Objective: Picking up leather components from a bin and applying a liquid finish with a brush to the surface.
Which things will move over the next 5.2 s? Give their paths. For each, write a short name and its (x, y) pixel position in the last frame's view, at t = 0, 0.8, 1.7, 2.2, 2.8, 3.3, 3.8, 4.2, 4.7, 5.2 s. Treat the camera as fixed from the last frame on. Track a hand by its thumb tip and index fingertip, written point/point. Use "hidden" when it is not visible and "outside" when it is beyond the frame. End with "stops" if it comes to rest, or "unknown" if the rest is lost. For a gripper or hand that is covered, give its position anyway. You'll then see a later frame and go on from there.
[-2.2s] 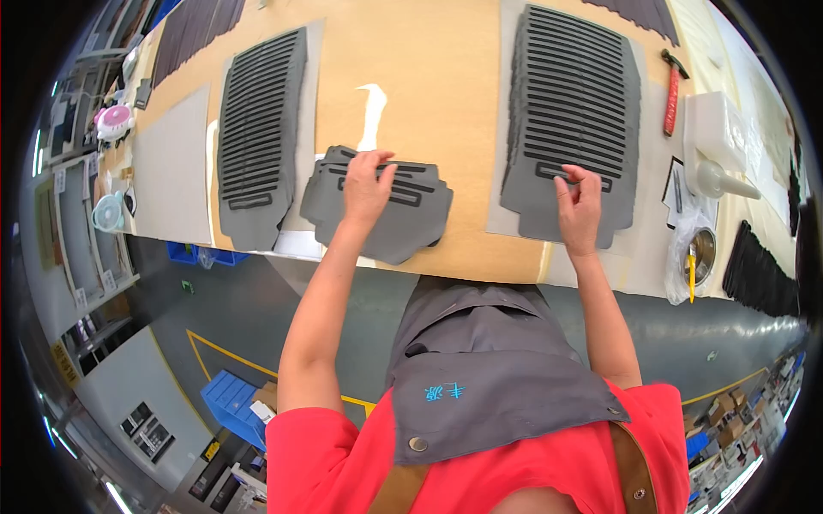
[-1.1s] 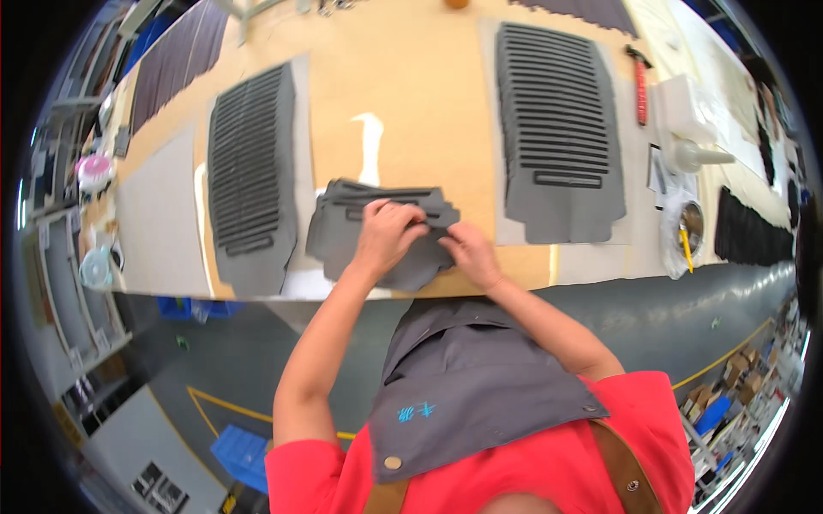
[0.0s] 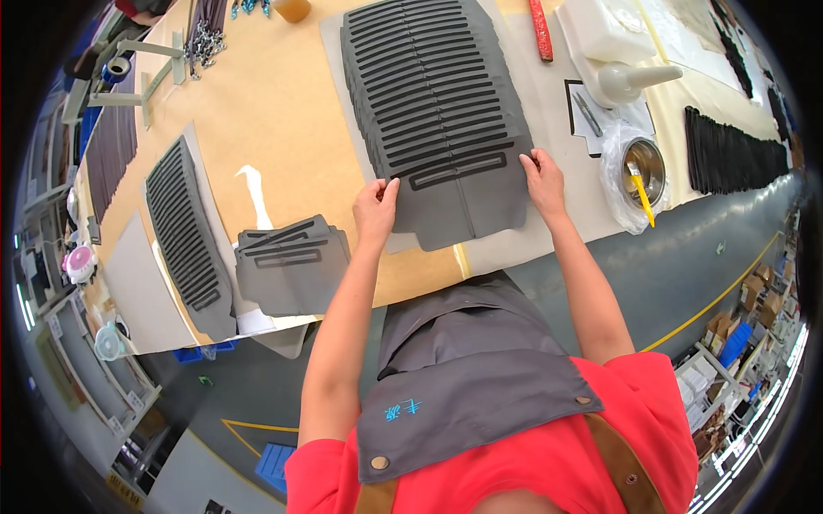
gray leather panel with black slot: (291, 274) (291, 274) (291, 274) (290, 275) (287, 275) (278, 283) (307, 291) (432, 239) (459, 204) (459, 204)
left hand: (395, 180)/(392, 191) (395, 178)/(386, 186) (329, 240)/(327, 229) (334, 239)/(330, 229) (336, 238)/(330, 226) (326, 252)/(325, 248) (262, 289)/(260, 283) (361, 231)/(363, 233) (394, 186)/(389, 192) (395, 188)/(387, 195)
right hand: (522, 156)/(528, 158) (516, 157)/(525, 159) (458, 186)/(462, 168) (387, 237)/(384, 223) (350, 231)/(352, 226) (342, 255)/(342, 246) (357, 257)/(356, 251) (510, 190)/(512, 190) (518, 158)/(525, 160) (516, 159)/(523, 162)

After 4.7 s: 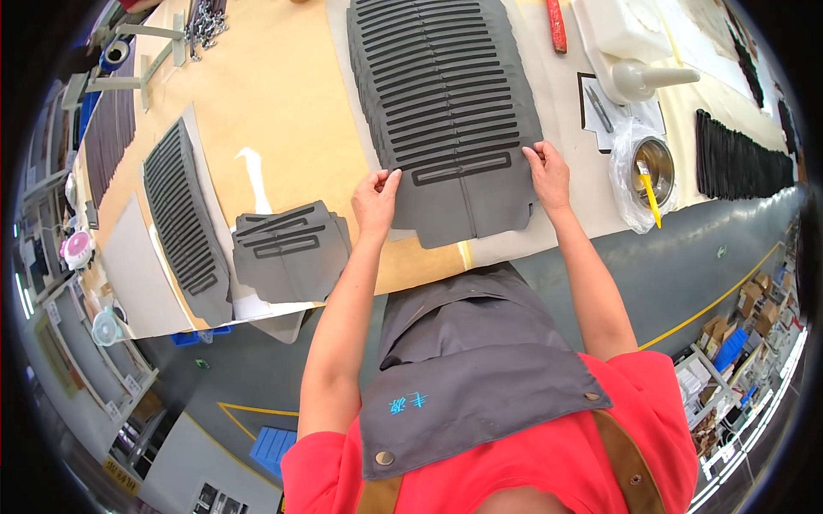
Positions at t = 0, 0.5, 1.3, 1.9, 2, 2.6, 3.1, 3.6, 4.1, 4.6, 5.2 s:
gray leather panel with black slot: (291, 263) (291, 263) (291, 263) (274, 271) (273, 272) (273, 271) (269, 272) (282, 287) (421, 242) (466, 201) (465, 203)
left hand: (397, 172)/(392, 177) (398, 174)/(389, 180) (325, 229)/(322, 219) (333, 223)/(327, 222) (334, 223)/(328, 222) (334, 223)/(330, 219) (333, 225)/(329, 224) (262, 268)/(259, 260) (357, 229)/(358, 237) (402, 183)/(396, 190) (403, 182)/(394, 188)
right hand: (526, 148)/(533, 151) (524, 149)/(531, 152) (483, 156)/(489, 139) (359, 229)/(354, 214) (354, 227)/(350, 214) (351, 220)/(356, 216) (345, 230)/(347, 223) (341, 253)/(342, 248) (512, 187)/(516, 184) (528, 153)/(535, 154) (524, 154)/(533, 156)

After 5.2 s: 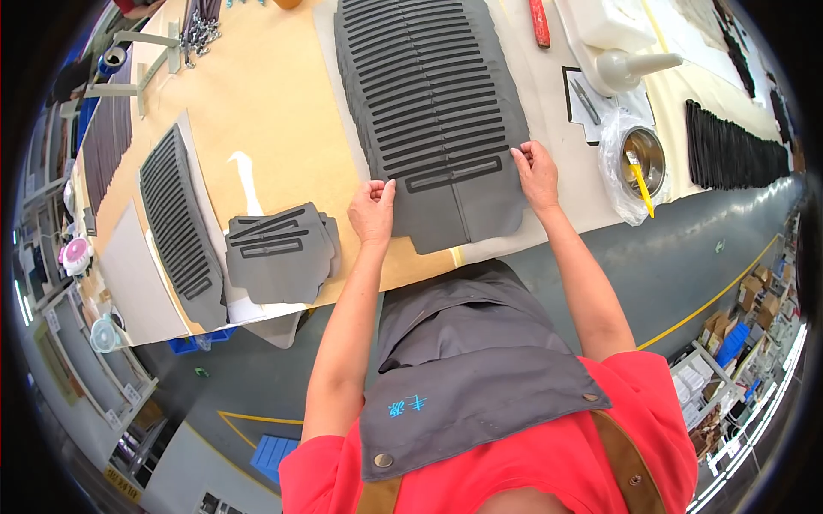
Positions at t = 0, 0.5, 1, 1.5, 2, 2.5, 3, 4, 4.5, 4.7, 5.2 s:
gray leather panel with black slot: (275, 262) (275, 262) (275, 262) (268, 276) (275, 276) (377, 256) (459, 209) stops
left hand: (393, 181)/(384, 188) (395, 181)/(379, 182) (299, 243)/(290, 231) (294, 241)/(293, 229) (292, 250)/(285, 249) (316, 257)/(319, 252) (398, 198)/(390, 204) (400, 199)/(387, 202) (306, 279)/(292, 272) (310, 280)/(294, 269) (302, 278)/(288, 265)
right hand: (513, 151)/(522, 152) (523, 143)/(536, 138) (334, 227)/(334, 215) (324, 240)/(325, 235) (324, 253)/(323, 243) (453, 206)/(460, 210) (518, 165)/(529, 165) (524, 158)/(538, 150) (312, 217)/(304, 195) (319, 218)/(317, 198) (312, 207)/(308, 199)

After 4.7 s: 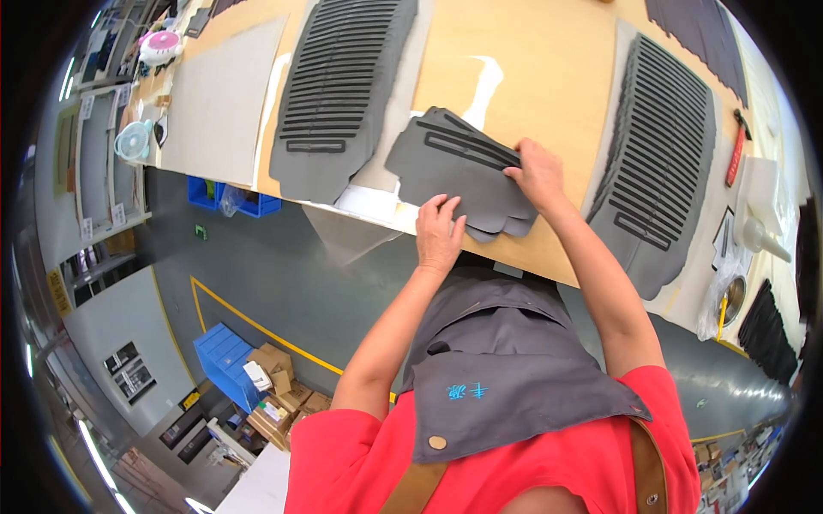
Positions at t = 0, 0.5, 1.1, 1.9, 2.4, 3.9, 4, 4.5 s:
gray leather panel with black slot: (455, 175) (466, 169) (461, 195) (625, 261) (614, 254) (604, 253) (603, 254) (603, 244)
left hand: (463, 219)/(456, 198) (457, 212)/(453, 190) (434, 168)/(441, 162) (588, 220)/(574, 225) (588, 208)/(575, 210) (574, 169)/(560, 154) (572, 167)/(560, 156) (572, 152)/(562, 148)
right hand: (511, 172)/(522, 155) (525, 160)/(526, 151) (524, 203)/(524, 194) (673, 270)/(670, 272) (663, 257)/(662, 260) (683, 246)/(685, 247) (683, 247)/(684, 248) (687, 236)/(688, 239)

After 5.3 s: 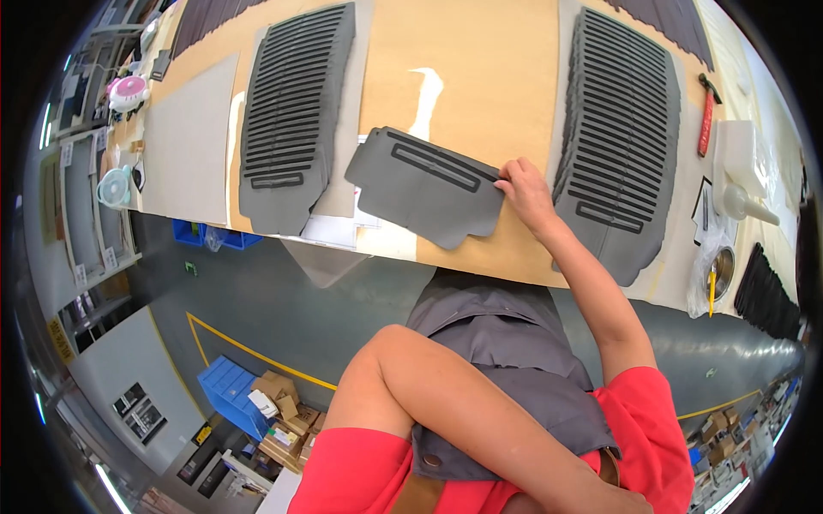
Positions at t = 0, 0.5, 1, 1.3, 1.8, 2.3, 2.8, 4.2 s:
gray leather panel with black slot: (426, 188) (432, 218) (528, 236) (588, 243) (591, 244) (586, 244) (588, 243) (601, 247)
left hand: outside (436, 203)/(452, 175) (456, 215)/(454, 210) (538, 208)/(531, 217) (548, 208)/(534, 209) (545, 205)/(530, 206) (546, 207)/(532, 206) (532, 245)/(534, 234)
right hand: (498, 183)/(505, 175) (496, 221)/(495, 213) (590, 229)/(586, 228) (638, 238)/(635, 242) (642, 229)/(645, 233) (636, 226)/(641, 231) (637, 227)/(641, 233) (651, 209)/(651, 204)

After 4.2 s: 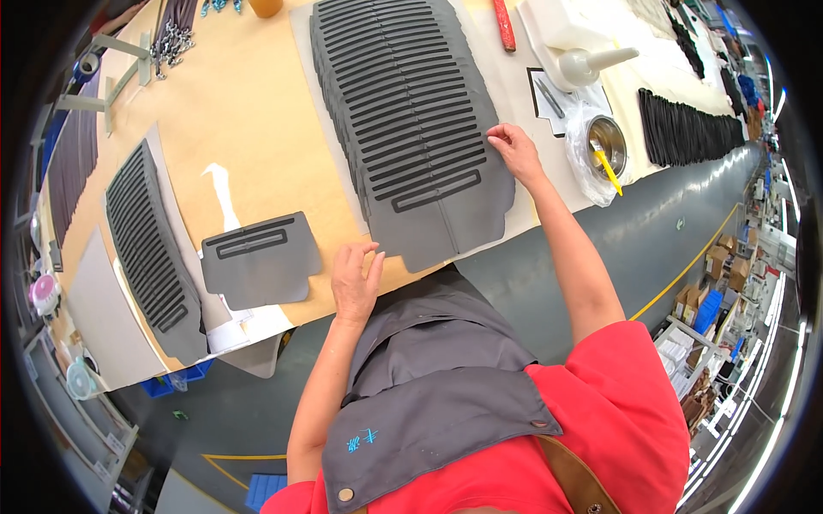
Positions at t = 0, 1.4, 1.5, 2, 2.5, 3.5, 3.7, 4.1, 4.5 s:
gray leather panel with black slot: (260, 262) (260, 262) (260, 262) (260, 262) (280, 270) (442, 221) stops
left hand: (378, 256)/(372, 246) (385, 266)/(381, 256) (383, 267)/(380, 258) (346, 271)/(342, 265) (267, 250)/(263, 241) (372, 213)/(371, 221) (373, 211)/(367, 219) (373, 208)/(365, 216) (374, 203)/(359, 211)
right hand: (491, 138)/(490, 133) (487, 134)/(491, 132) (484, 135)/(489, 132) (360, 191)/(359, 177) (311, 246)/(313, 232) (489, 169)/(497, 170) (489, 170)/(495, 170) (485, 171)/(493, 168) (488, 168)/(499, 163)

